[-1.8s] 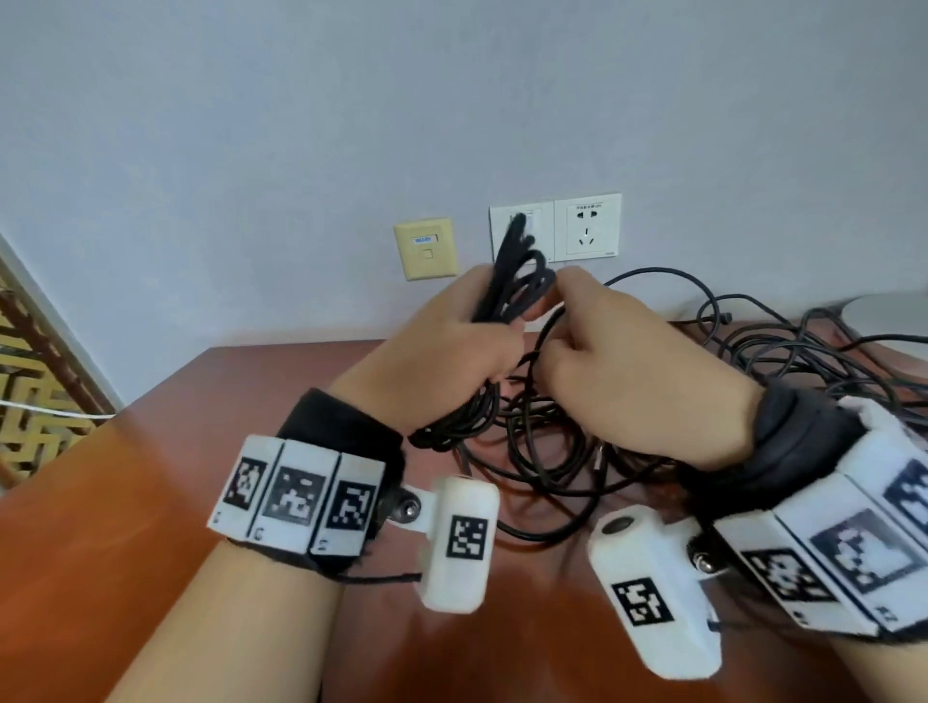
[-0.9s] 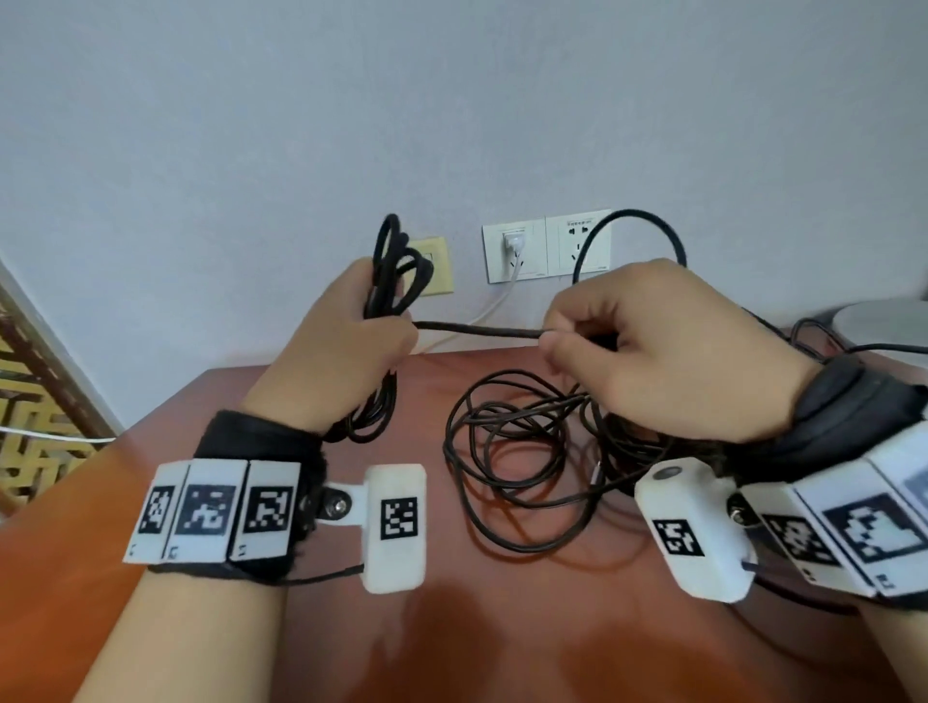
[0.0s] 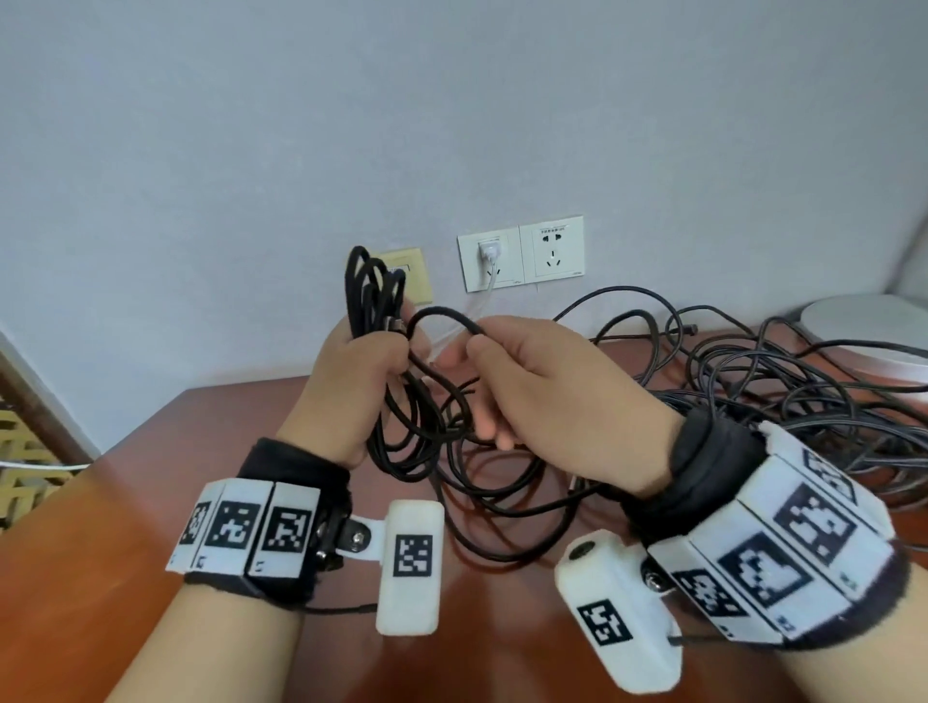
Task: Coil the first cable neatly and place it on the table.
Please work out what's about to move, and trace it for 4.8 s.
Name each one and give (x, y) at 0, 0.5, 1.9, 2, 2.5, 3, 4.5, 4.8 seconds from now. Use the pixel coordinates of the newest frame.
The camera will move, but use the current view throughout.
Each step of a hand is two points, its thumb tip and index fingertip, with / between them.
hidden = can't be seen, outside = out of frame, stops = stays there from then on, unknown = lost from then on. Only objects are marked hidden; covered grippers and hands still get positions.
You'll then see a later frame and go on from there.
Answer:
black cable with silver connector: (383, 328) (387, 320) (414, 366) (356, 361) (379, 367) (429, 375) (487, 374) (403, 335)
left hand: (405, 370)/(419, 337) (409, 361)/(426, 319) (432, 315)/(421, 329) (362, 300)/(352, 316) (383, 300)/(365, 312) (456, 336)/(444, 309) (505, 424)/(516, 414) (431, 365)/(423, 344)
right hand: (469, 339)/(441, 374) (446, 360)/(480, 374) (430, 431)/(401, 365) (417, 410)/(399, 389) (392, 422)/(390, 372) (406, 432)/(416, 395) (517, 354)/(526, 339) (521, 355)/(532, 399)

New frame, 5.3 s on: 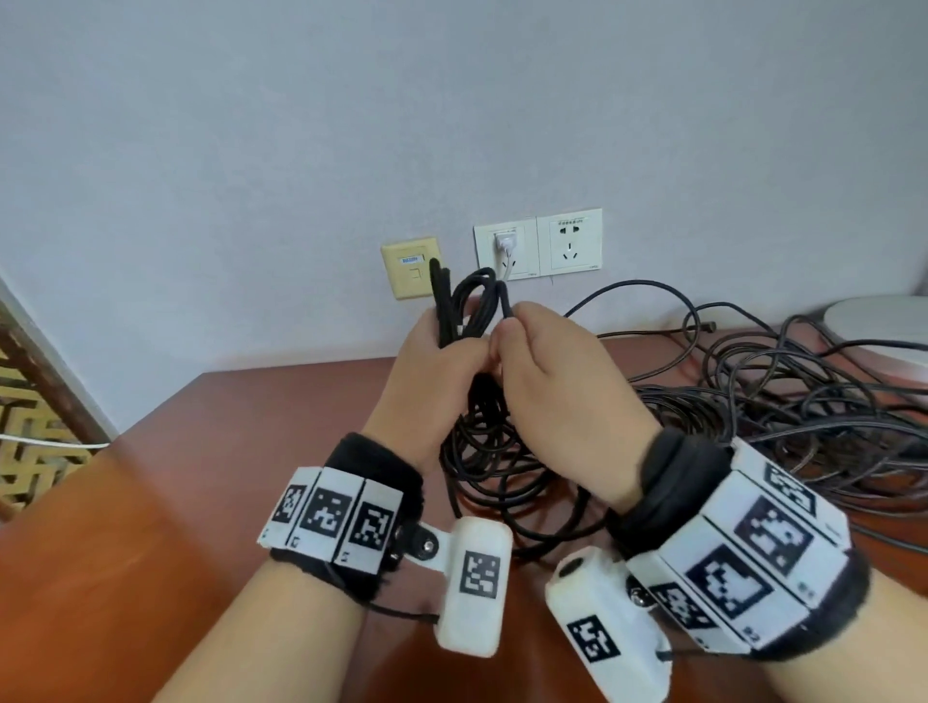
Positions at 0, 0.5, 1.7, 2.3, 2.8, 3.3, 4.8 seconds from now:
black cable with silver connector: (476, 374) (478, 390) (465, 385) (444, 323) (445, 356) (443, 347) (239, 300)
left hand: (488, 354)/(491, 350) (518, 297)/(531, 334) (496, 356)/(481, 338) (472, 333)/(468, 307) (464, 317)/(455, 300) (465, 287)/(502, 331) (242, 268)/(211, 265)
right hand: (501, 315)/(505, 359) (474, 342)/(466, 365) (497, 408)/(520, 444) (511, 322)/(521, 335) (472, 328)/(466, 358) (448, 363)/(471, 401) (516, 391)/(524, 428)

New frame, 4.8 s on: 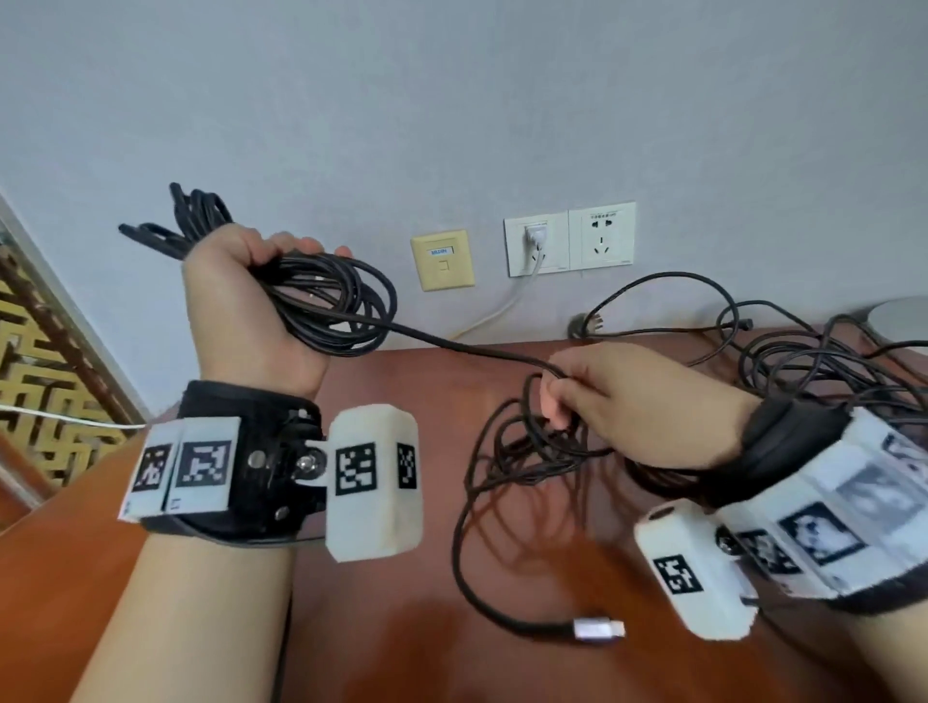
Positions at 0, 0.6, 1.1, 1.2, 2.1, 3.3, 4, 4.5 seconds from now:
black cable with silver connector: (287, 284) (440, 341) (499, 375) (496, 378) (388, 331) (462, 365) (431, 328) (378, 293)
left hand: (290, 254)/(263, 249) (467, 325)/(463, 287) (559, 377)/(564, 345) (558, 387)/(569, 369) (430, 309)/(444, 306) (520, 313)/(496, 324) (441, 354)/(432, 356) (403, 308)/(384, 296)
right hand: (551, 383)/(558, 420) (571, 296)/(548, 307) (550, 309)/(532, 317) (553, 315)/(532, 321) (597, 280)/(602, 298) (598, 300)/(622, 327) (721, 190)/(685, 203) (567, 314)/(574, 345)

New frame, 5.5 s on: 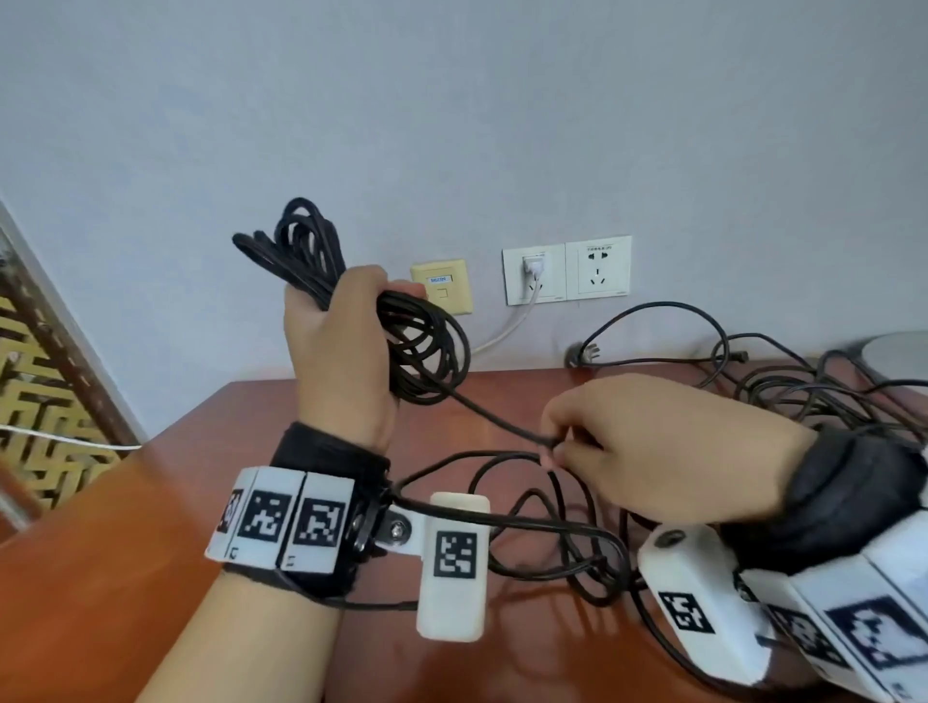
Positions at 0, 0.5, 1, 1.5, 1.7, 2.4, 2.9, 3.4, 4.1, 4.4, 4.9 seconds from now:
black cable with silver connector: (389, 319) (400, 338) (491, 363) (507, 384) (427, 351) (535, 371) (411, 317) (480, 350) (314, 318) (160, 304) (342, 299)
left hand: (381, 280)/(364, 265) (386, 303)/(375, 290) (492, 334)/(500, 331) (552, 331)/(530, 323) (422, 299)/(428, 320) (550, 399)/(557, 368) (447, 313)/(432, 301) (493, 291)/(519, 318) (307, 275)/(302, 283) (140, 257)/(136, 268) (337, 248)/(335, 257)
right hand: (540, 435)/(550, 452) (477, 473)/(528, 455) (484, 402)/(473, 297) (508, 383)/(483, 370) (484, 405)/(438, 325) (569, 347)/(559, 310) (583, 346)/(571, 378) (509, 352)/(520, 343) (476, 433)/(476, 417) (537, 431)/(555, 446) (444, 439)/(429, 373)

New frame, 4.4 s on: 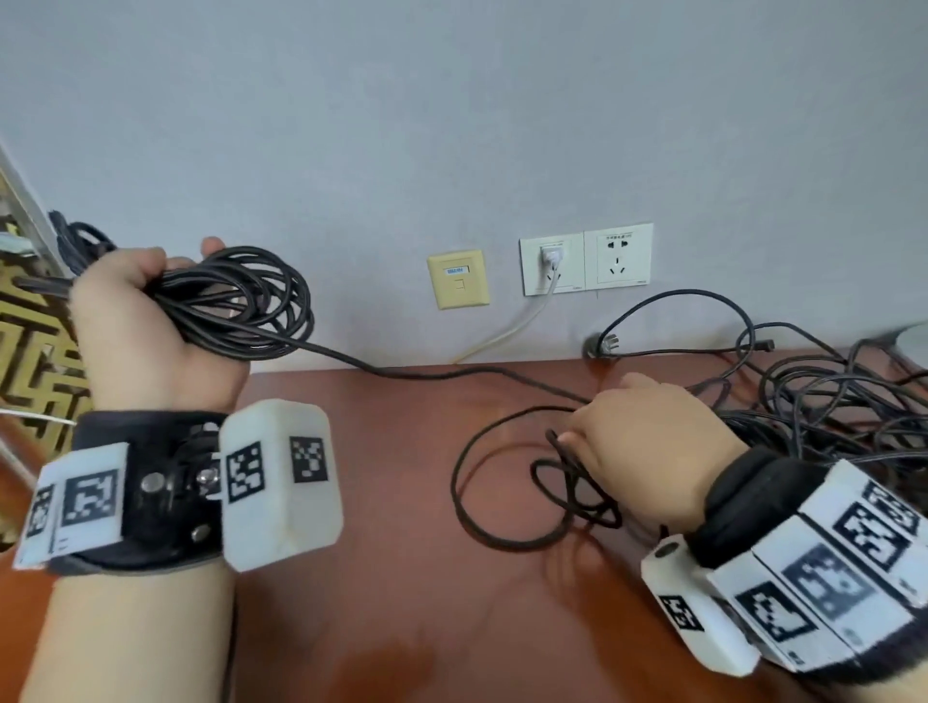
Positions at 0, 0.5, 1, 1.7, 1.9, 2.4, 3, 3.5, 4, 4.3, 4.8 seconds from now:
black cable with silver connector: (188, 294) (364, 289) (216, 286) (514, 332) (435, 338) (498, 360) (529, 342) (379, 313) (419, 301) (415, 302) (443, 310)
left hand: (169, 250)/(166, 260) (358, 237)/(357, 247) (206, 249)/(196, 263) (536, 349)/(541, 315) (437, 306)/(433, 289) (517, 339)/(563, 316) (568, 320)/(556, 336) (373, 263)/(378, 272) (408, 256)/(421, 244) (410, 260)/(433, 269) (443, 250)/(447, 258)
right hand: (557, 421)/(575, 435) (466, 427)/(450, 362) (524, 384)/(545, 437) (573, 342)/(551, 305) (562, 365)/(569, 394) (534, 338)/(524, 367) (552, 324)/(557, 355) (497, 409)/(488, 342) (491, 399)/(524, 291) (504, 370)/(532, 356) (522, 362)/(539, 384)

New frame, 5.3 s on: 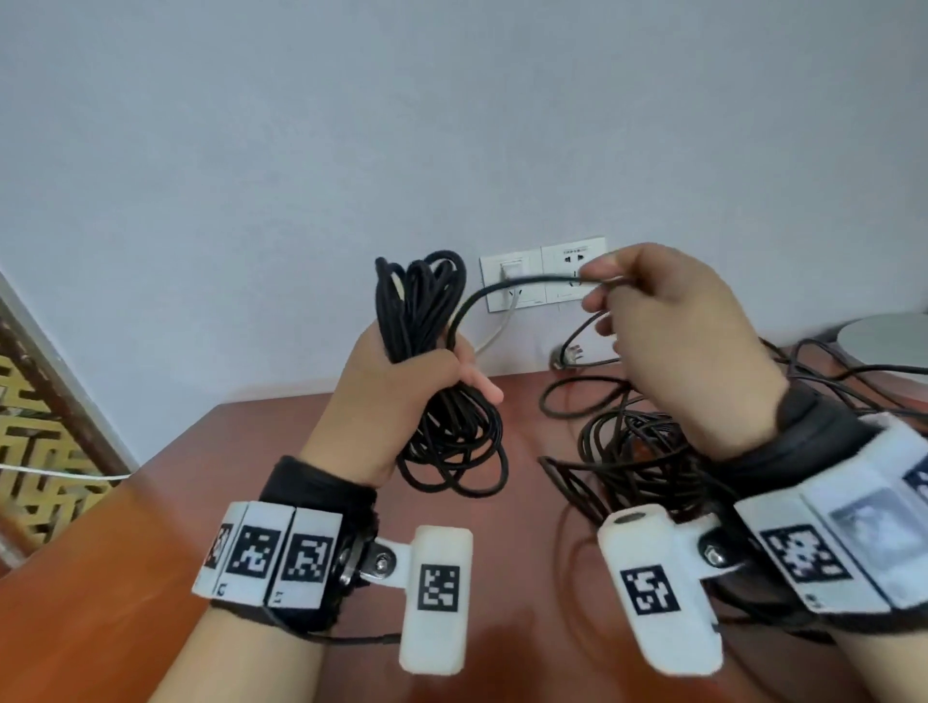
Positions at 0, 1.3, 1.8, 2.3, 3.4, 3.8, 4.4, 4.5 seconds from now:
black cable with silver connector: (428, 348) (447, 352) (386, 337) (428, 328) (443, 314) (459, 362) (459, 308) (468, 302)
left hand: (461, 372)/(478, 359) (453, 305)/(443, 337) (391, 305)/(392, 306) (395, 277)/(460, 262) (407, 262)/(456, 276) (499, 358)/(448, 383) (437, 278)/(478, 301) (436, 274)/(495, 299)
right hand: (623, 291)/(584, 271) (473, 350)/(485, 427) (450, 403)/(420, 405) (466, 445)/(492, 479) (448, 419)/(458, 481) (524, 363)/(535, 408) (463, 395)/(448, 438) (463, 389)/(461, 448)

